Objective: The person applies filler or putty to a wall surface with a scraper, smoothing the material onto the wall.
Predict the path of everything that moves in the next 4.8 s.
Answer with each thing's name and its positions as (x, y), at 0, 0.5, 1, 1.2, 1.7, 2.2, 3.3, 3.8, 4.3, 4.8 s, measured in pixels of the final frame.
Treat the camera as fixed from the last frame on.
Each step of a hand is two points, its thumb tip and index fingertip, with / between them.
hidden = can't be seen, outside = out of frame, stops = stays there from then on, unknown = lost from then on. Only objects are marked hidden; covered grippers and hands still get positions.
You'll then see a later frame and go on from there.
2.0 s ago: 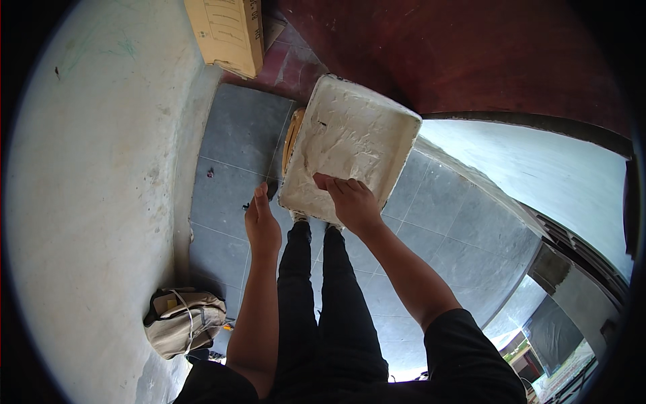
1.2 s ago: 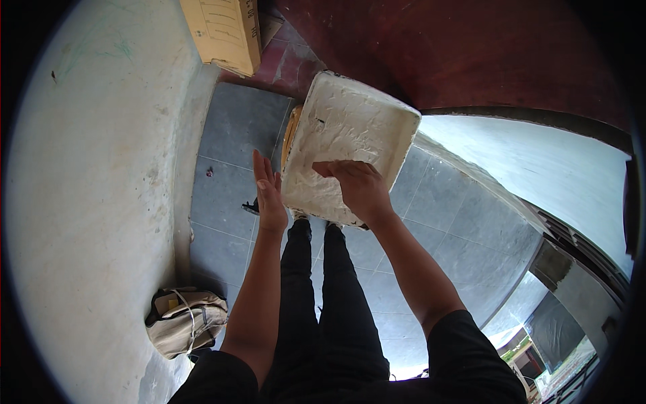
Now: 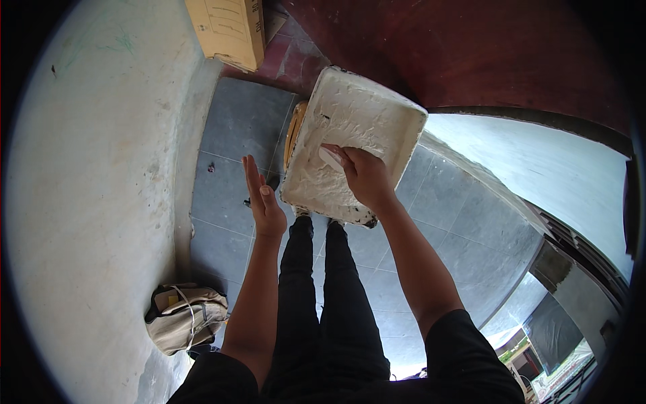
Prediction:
red plastic putty scraper: (333, 158) (347, 147) (350, 143) (335, 146) (338, 150) (333, 168) (378, 145) (361, 154) (378, 153) (380, 158)
right hand: (345, 159)/(342, 150) (355, 153)/(354, 148) (358, 146)/(356, 142) (344, 145)/(342, 140) (351, 157)/(341, 147) (343, 171)/(340, 165) (384, 150)/(385, 145) (372, 164)/(372, 157) (386, 153)/(389, 150) (386, 157)/(380, 154)

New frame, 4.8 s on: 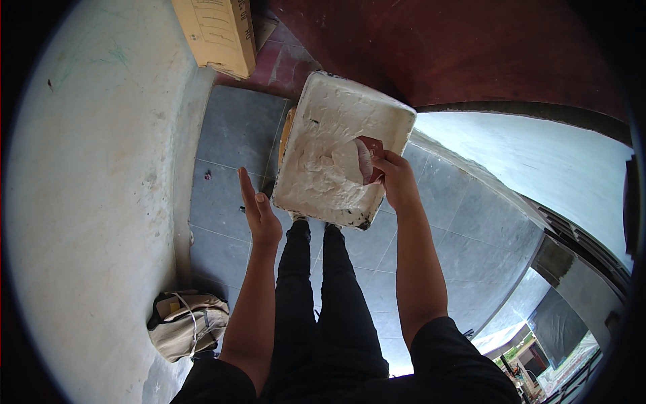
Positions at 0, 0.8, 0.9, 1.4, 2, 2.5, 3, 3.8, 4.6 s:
red plastic putty scraper: (368, 160) (366, 167) (369, 162) (352, 164) (352, 154) (357, 153) (358, 133) (359, 136) (364, 139)
right hand: (374, 158)/(368, 156) (374, 166)/(370, 166) (377, 161)/(375, 162) (363, 164)/(363, 161) (359, 163)/(357, 156) (366, 155)/(365, 148) (365, 126)/(368, 123) (364, 130)/(366, 126) (370, 136)/(374, 134)

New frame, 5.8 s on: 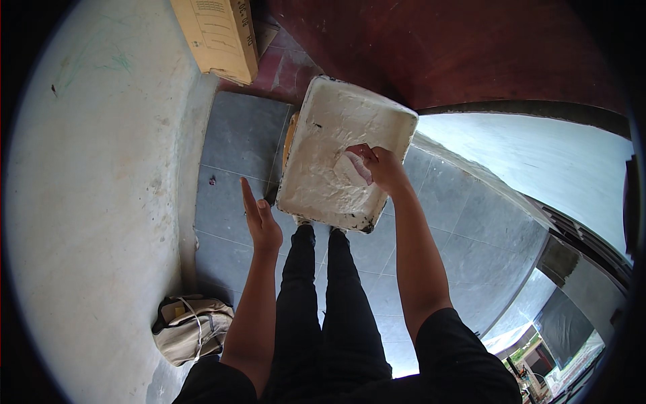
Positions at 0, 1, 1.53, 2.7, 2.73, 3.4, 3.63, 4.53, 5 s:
red plastic putty scraper: (356, 165) (366, 167) (367, 172) (375, 173) (373, 173) (395, 184) (394, 192) (476, 211) (602, 257)
left hand: (258, 201)/(243, 179) (259, 200)/(244, 179) (259, 202)/(244, 180) (237, 207)/(225, 183) (236, 208)/(224, 184) unknown
right hand: (364, 161)/(367, 160) (370, 163)/(364, 162) (373, 169)/(368, 167) (373, 177)/(371, 172) (373, 178)/(372, 172) (397, 185)/(393, 177) (395, 192)/(392, 186) (487, 224)/(482, 205) (592, 279)/(600, 255)

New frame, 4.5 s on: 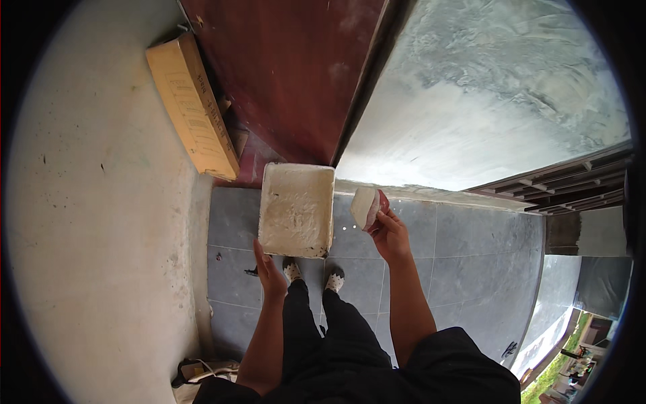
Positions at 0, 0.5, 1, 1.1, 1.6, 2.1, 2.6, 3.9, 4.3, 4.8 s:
red plastic putty scraper: (368, 208) (448, 166) (547, 70) (539, 60) (519, 12) (436, 24) (499, 5) (467, 13) (539, 66) (466, 59)
left hand: (264, 257)/(255, 241) (302, 152)/(311, 119) unknown
right hand: (380, 212)/(373, 203) (456, 186)/(454, 168) (557, 96)/(552, 72) (549, 83)/(544, 63) (495, 29)/(520, 11) (411, 48)/(436, 15) (467, 19)/outside (437, 27)/(459, 11) (520, 88)/(548, 75) (453, 93)/(480, 65)

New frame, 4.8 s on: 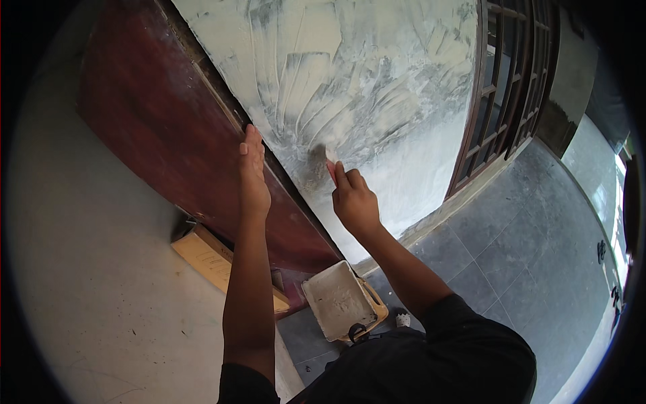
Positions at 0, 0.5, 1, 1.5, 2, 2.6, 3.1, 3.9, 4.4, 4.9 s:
red plastic putty scraper: (331, 168) (314, 167) (300, 171) (325, 149) (301, 147) (321, 203) (329, 189) (329, 195) (362, 151) (346, 197)
right hand: (340, 189)/(339, 163) (319, 190)/(314, 166) (301, 197)/(294, 172) (321, 171)/(321, 148) (317, 168)/(299, 141) (334, 215)/(320, 202) (335, 205)/(322, 192) (339, 214)/(332, 194) (354, 168)/(364, 148) (353, 206)/(352, 201)

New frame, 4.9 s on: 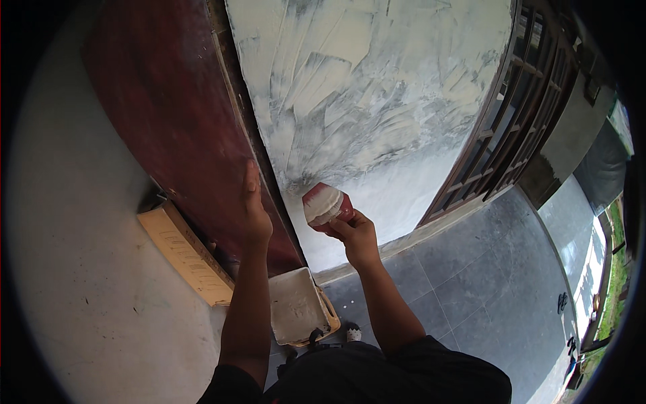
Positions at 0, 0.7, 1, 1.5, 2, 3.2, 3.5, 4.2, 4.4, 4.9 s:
red plastic putty scraper: (327, 207) (342, 221) (363, 212) (395, 182) (453, 48) (401, 138) (411, 144) (414, 82) (421, 87) (404, 93)
left hand: (237, 186)/(244, 164) (245, 202)/(250, 180) (272, 224)/(267, 205) (324, 202)/(325, 184) (319, 83)/(326, 67) (330, 175)/(330, 145) (332, 181)/(336, 155) (328, 190)/(328, 160) (329, 192)/(329, 162) unknown
right hand: (333, 219)/(332, 213) (353, 234)/(348, 226) (375, 220)/(369, 214) (408, 191)/(401, 184) (461, 70)/(462, 50) (415, 153)/(409, 138) (428, 154)/(419, 142) (417, 107)/(413, 83) (424, 112)/(420, 90) (408, 121)/(403, 100)

